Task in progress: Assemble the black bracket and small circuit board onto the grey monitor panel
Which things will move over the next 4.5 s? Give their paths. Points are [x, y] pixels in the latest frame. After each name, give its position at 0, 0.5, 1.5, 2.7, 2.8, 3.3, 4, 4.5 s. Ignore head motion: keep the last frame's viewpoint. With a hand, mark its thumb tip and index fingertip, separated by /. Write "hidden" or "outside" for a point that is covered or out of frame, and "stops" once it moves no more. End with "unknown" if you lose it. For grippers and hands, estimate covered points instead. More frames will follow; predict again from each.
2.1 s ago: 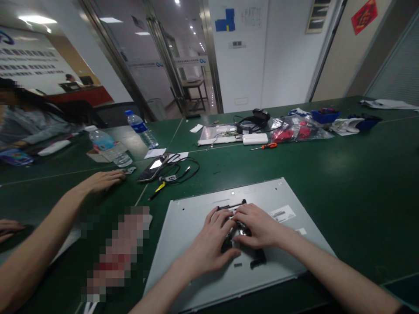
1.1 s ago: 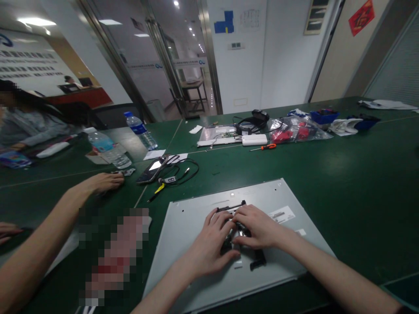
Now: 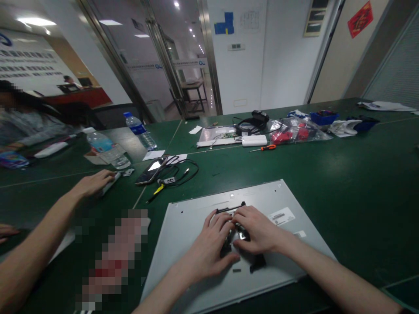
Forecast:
right hand: [237, 243]/[231, 227] [237, 241]/[232, 228] [238, 239]/[234, 230] [240, 226]/[236, 225] [240, 225]/[236, 225] [238, 241]/[237, 233] [239, 243]/[234, 233] [237, 239]/[236, 232]

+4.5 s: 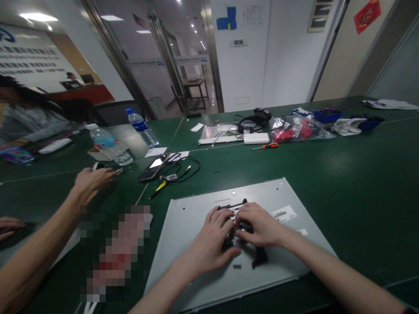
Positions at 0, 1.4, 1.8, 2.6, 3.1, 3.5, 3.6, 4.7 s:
left hand: [237, 251]/[244, 227] [239, 252]/[244, 226] [239, 252]/[241, 229] [240, 252]/[242, 228] [239, 252]/[240, 232] [238, 249]/[241, 231] [237, 248]/[241, 233] [237, 247]/[240, 235]
right hand: [239, 235]/[238, 229] [241, 223]/[235, 224] [241, 223]/[234, 223] [235, 231]/[236, 233] [237, 243]/[237, 233] [237, 244]/[235, 231] [237, 244]/[236, 232] [237, 239]/[235, 230]

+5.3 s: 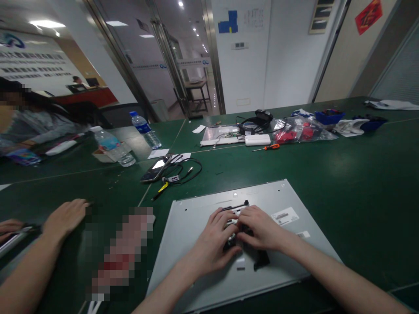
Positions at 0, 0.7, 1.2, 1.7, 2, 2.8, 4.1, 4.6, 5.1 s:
left hand: [237, 247]/[245, 233] [239, 250]/[246, 229] [239, 250]/[244, 231] [240, 251]/[245, 229] [240, 251]/[245, 229] [242, 255]/[245, 230] [243, 265]/[242, 234] [244, 266]/[244, 230] [242, 260]/[245, 229]
right hand: [239, 236]/[239, 232] [239, 234]/[238, 230] [241, 239]/[239, 226] [241, 243]/[236, 225] [241, 243]/[235, 224] [241, 247]/[231, 217] [241, 241]/[232, 215] [240, 245]/[230, 217] [240, 248]/[228, 215]

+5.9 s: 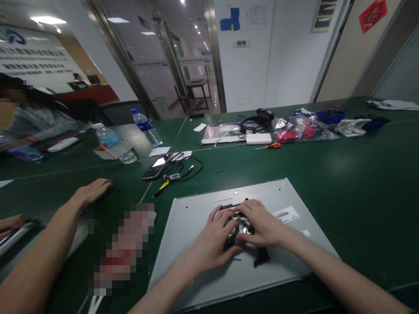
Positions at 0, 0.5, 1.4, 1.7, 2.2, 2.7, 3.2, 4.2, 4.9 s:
right hand: [239, 239]/[232, 214] [239, 233]/[239, 229] [242, 236]/[235, 228] [242, 238]/[235, 227] [243, 238]/[235, 222] [245, 243]/[235, 222] [242, 234]/[239, 230] [242, 233]/[237, 229] [241, 238]/[239, 224]

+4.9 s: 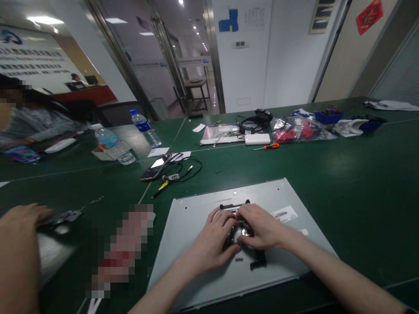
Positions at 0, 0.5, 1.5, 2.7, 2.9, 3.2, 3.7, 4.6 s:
left hand: [238, 249]/[244, 228] [239, 249]/[242, 231] [239, 256]/[244, 227] [242, 261]/[243, 224] [242, 260]/[244, 223] [242, 260]/[244, 223] [238, 251]/[244, 223] [238, 247]/[242, 235]
right hand: [241, 238]/[238, 224] [241, 241]/[233, 223] [240, 248]/[228, 215] [239, 240]/[230, 211] [240, 242]/[228, 214] [240, 244]/[226, 215] [239, 244]/[227, 214] [240, 240]/[228, 213]

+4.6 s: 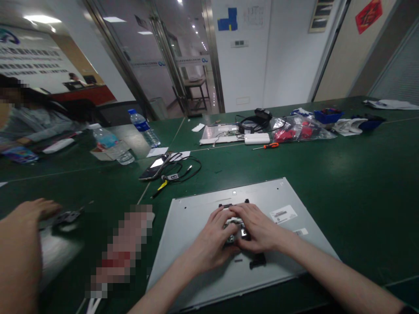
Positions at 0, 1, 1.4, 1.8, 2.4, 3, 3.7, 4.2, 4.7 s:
grey monitor panel: [238, 239] [238, 239] [238, 239] [238, 239] [236, 240] [272, 236] [317, 226] [352, 219] [357, 208]
black bracket with small circuit board: [239, 229] [239, 229] [238, 228] [239, 229] [237, 228] [272, 221] [312, 217] [371, 207] [375, 198]
left hand: [238, 246]/[241, 235] [239, 259]/[242, 226] [238, 257]/[241, 229] [237, 242]/[238, 226] [199, 221]/[203, 220] [208, 275]/[206, 247] [218, 281]/[223, 254] outside/[179, 274] [186, 297]/[193, 262]
right hand: [239, 240]/[227, 213] [235, 245]/[227, 213] [237, 235]/[231, 213] [270, 253]/[260, 239] [275, 260]/[269, 233] [310, 241]/[305, 225] [241, 240]/[249, 221] [303, 213]/[318, 220] [318, 204]/[333, 216]

